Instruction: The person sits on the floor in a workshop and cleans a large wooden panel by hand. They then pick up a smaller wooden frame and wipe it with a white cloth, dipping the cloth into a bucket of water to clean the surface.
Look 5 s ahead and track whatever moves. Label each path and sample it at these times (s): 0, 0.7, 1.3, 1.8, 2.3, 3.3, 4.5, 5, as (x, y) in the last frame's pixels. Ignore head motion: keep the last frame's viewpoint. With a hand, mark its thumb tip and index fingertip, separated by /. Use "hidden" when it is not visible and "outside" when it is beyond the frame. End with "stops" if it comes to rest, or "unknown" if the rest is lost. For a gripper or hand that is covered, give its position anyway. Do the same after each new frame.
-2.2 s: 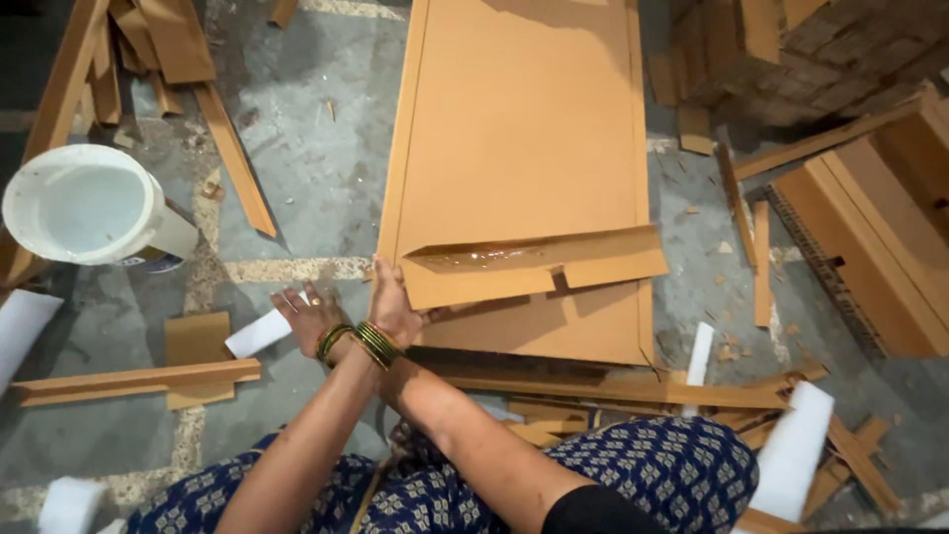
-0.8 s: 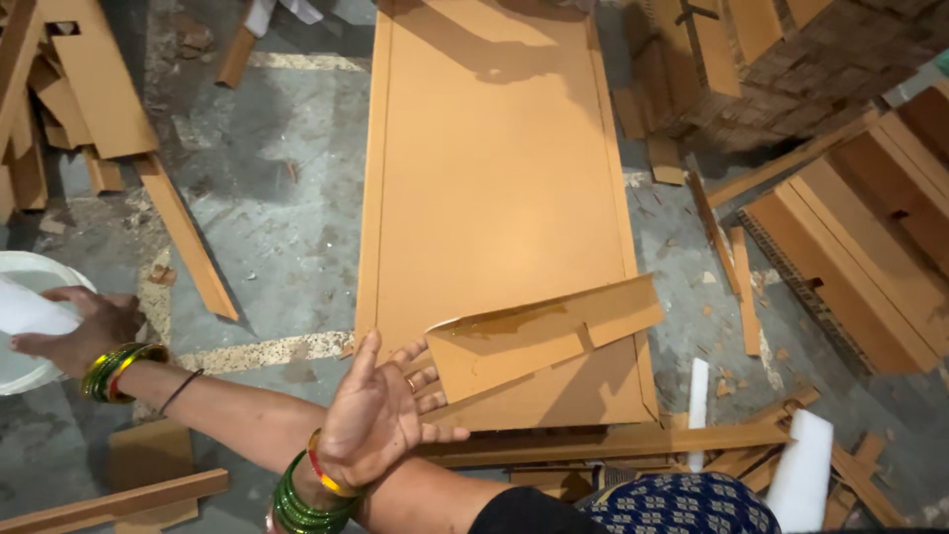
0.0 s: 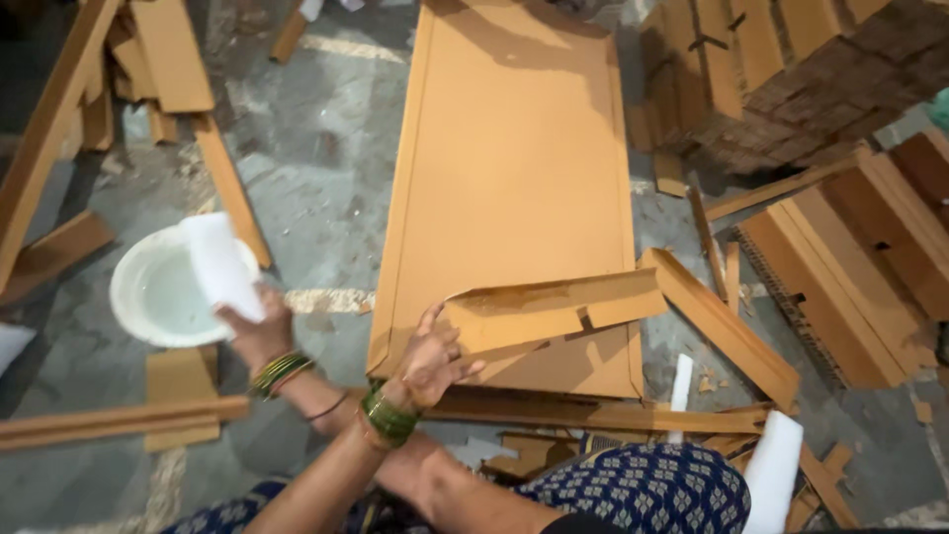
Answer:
notched brown cardboard angle strip: (558, 310) (577, 318) (570, 310) (569, 305) (597, 246) (532, 318) (540, 315) (543, 312)
white foam piece: (222, 267) (214, 275) (236, 272) (269, 265) (349, 277) (539, 306) (531, 339) (547, 347)
left hand: (452, 326)/(444, 302) (494, 337)/(481, 302) (485, 343)/(458, 305) (481, 325)/(454, 286) (533, 225)/(518, 216) (372, 305)/(408, 285) (355, 316)/(408, 284) (350, 320)/(408, 287)
right hand: (238, 287)/(255, 251) (231, 285)/(213, 258) (271, 286)/(292, 257) (312, 276)/(301, 272) (385, 288)/(362, 274) (571, 304)/(578, 277) (541, 351)/(547, 336) (548, 357)/(569, 340)

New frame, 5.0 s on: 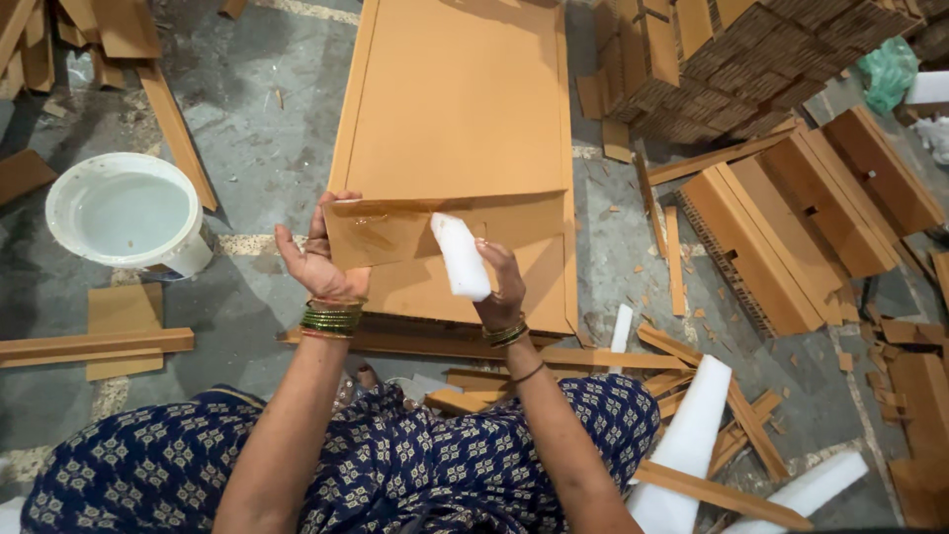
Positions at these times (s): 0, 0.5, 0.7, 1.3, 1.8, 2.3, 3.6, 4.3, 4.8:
notched brown cardboard angle strip: (460, 227) (464, 230) (454, 241) (452, 246) (449, 247) (388, 268) (380, 249) stops
white foam piece: (461, 255) (463, 258) (429, 259) (365, 252) (392, 220) (278, 270) (262, 244) (291, 239) (299, 256)
left hand: (275, 228)/(331, 198) (282, 225)/(329, 198) (277, 229)/(325, 201) (265, 229)/(331, 196) (237, 244)/(308, 201) (133, 271)/(223, 217) (117, 262)/(203, 184) (186, 233)/(210, 187) (192, 231)/(216, 186)
right hand: (463, 267)/(479, 246) (454, 255)/(466, 234) (427, 256)/(433, 234) (365, 249)/(369, 225) (366, 233)/(390, 216) (270, 267)/(281, 240) (255, 266)/(257, 233) (275, 260)/(276, 233) (287, 272)/(284, 247)

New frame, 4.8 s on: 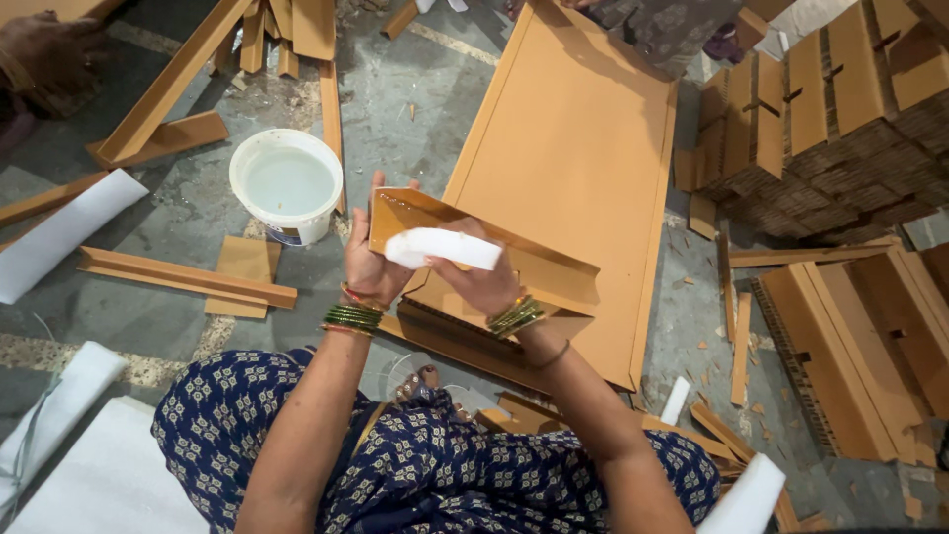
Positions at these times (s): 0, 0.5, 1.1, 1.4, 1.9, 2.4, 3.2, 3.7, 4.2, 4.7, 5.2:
notched brown cardboard angle strip: (504, 260) (492, 239) (491, 252) (489, 250) (510, 260) (515, 255) (513, 270) (536, 286) (508, 270) (513, 274) (494, 267)
white foam piece: (442, 248) (523, 248) (486, 230) (530, 246) (456, 233) (487, 271) (528, 292) (476, 251) (542, 289) (493, 287) (516, 284)
left hand: (354, 206)/(381, 174) (329, 220)/(405, 190) (341, 231)/(395, 186) (344, 236)/(408, 191) (365, 243)/(402, 191) (376, 248)/(418, 197) (369, 237)/(428, 206) (394, 247)/(444, 210) (353, 233)/(420, 203) (360, 232)/(420, 203) (351, 236)/(410, 205)
right hand: (429, 259)/(433, 237) (505, 261)/(515, 246) (473, 237)/(493, 220) (513, 254)/(527, 243) (446, 233)/(465, 206) (482, 262)/(492, 240) (522, 288)/(536, 268) (454, 261)/(466, 222) (518, 282)/(529, 267) (480, 274)/(488, 250) (496, 297)/(504, 266)

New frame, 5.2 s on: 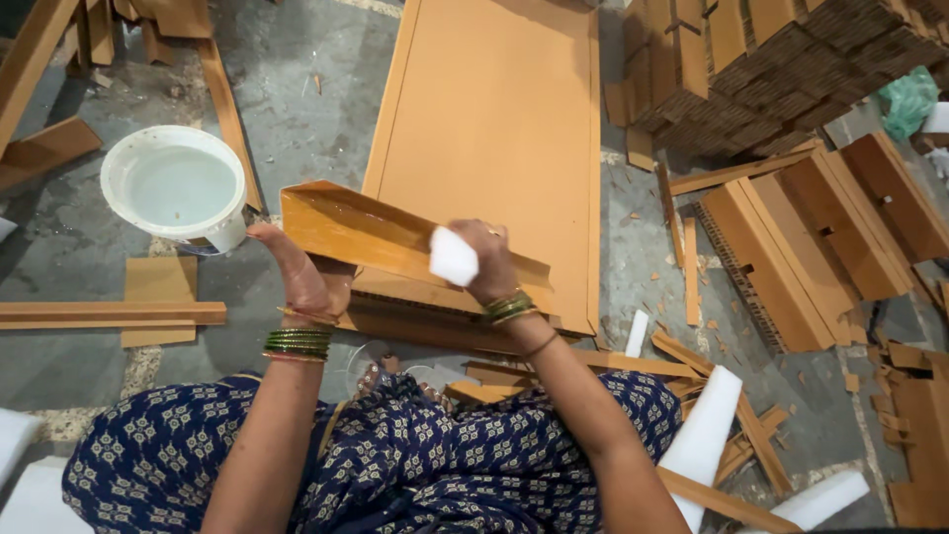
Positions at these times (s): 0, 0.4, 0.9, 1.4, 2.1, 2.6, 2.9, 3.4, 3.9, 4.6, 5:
notched brown cardboard angle strip: (424, 245) (422, 234) (309, 204) outside (101, 93) outside (198, 130) (516, 232) (533, 254) (526, 261) (533, 266)
white foam piece: (454, 257) (578, 231) (545, 210) (357, 155) (296, 149) (247, 145) (433, 130) (599, 251) (578, 212) (554, 204) (550, 134)
left hand: (250, 241)/(319, 192) (170, 227)/(243, 170) (67, 248)/(152, 146) outside outside/(0, 62) outside (145, 169)/(101, 129) (465, 211)/(513, 203) (488, 229)/(530, 228) (482, 235)/(529, 239) (489, 232)/(552, 244)
right hand: (436, 274)/(438, 240) (550, 244)/(560, 226) (518, 224)/(518, 207) (339, 160)/(338, 159) (163, 167)/(166, 152) (248, 144)/(215, 159) (440, 133)/(396, 140) (566, 265)/(571, 242) (547, 219)/(556, 194) (525, 205)/(528, 184) (519, 152)/(529, 118)

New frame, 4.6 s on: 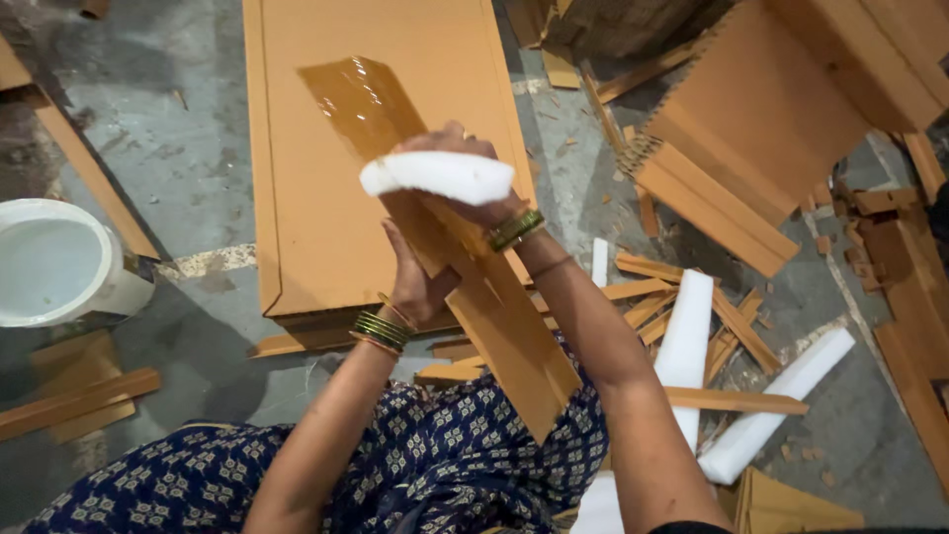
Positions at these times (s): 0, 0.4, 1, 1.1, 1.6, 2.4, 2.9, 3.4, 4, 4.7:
notched brown cardboard angle strip: (442, 237) (445, 244) (411, 223) (410, 224) (381, 210) (334, 196) (349, 207) (348, 206) (345, 207) (364, 202)
white foam piece: (437, 175) (405, 97) (443, 169) (416, 133) (451, 215) (417, 240) (404, 243) (397, 232) (416, 252) (323, 94)
left hand: (383, 226)/(441, 212) (383, 223)/(461, 213) (342, 211)/(413, 194) (344, 213)/(416, 192) (304, 211)/(360, 180) (376, 226)/(281, 202) (287, 225)/(342, 180) (277, 218)/(350, 177) (367, 223)/(281, 204) (329, 217)/(360, 213)
right hand: (406, 185)/(400, 162) (377, 129)/(374, 87) (407, 193)/(397, 162) (388, 159)/(384, 123) (425, 231)/(421, 204) (387, 243)/(386, 222) (371, 250)/(367, 225) (365, 239)/(364, 212) (385, 247)/(385, 224) (292, 107)/(303, 68)

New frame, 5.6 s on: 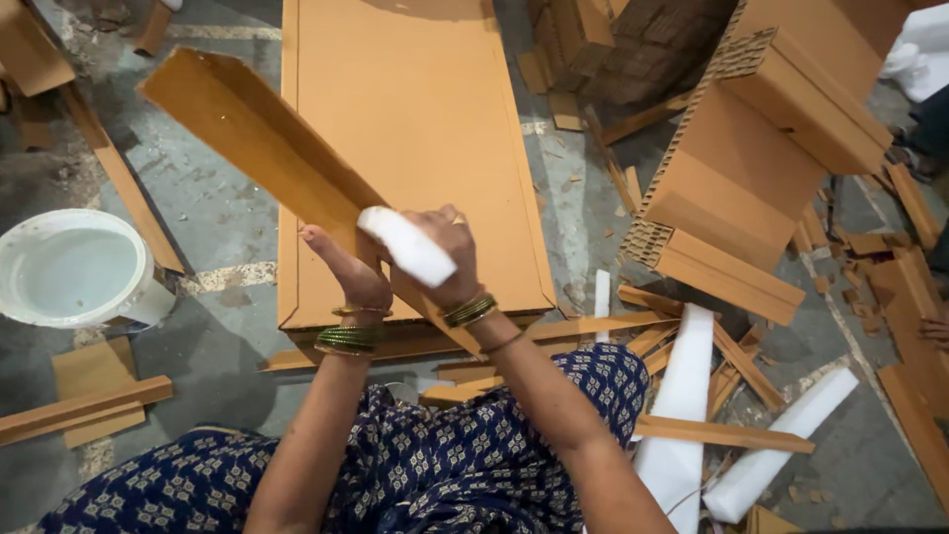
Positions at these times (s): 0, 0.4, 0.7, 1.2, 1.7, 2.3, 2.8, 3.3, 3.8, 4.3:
notched brown cardboard angle strip: (341, 208) (335, 215) (338, 197) (332, 195) (333, 206) (274, 213) (94, 118) outside outside outside
white foam piece: (406, 245) (408, 281) (387, 248) (429, 245) (412, 256) (508, 269) (402, 170) hidden hidden hidden
left hand: (326, 238)/(326, 213) (325, 226)/(292, 220) (337, 224)/(349, 216) (347, 236)/(306, 213) (340, 240)/(302, 212) (174, 232)/(196, 176) (85, 153)/(111, 114) outside outside outside
right hand: (394, 251)/(399, 228) (409, 272)/(419, 250) (393, 226)/(399, 214) (398, 247)/(410, 223) (386, 255)/(393, 233) (475, 284)/(479, 264) (396, 176)/(379, 184) (116, 259)/(111, 268) (139, 269)/(133, 275) (131, 190)/(109, 191)

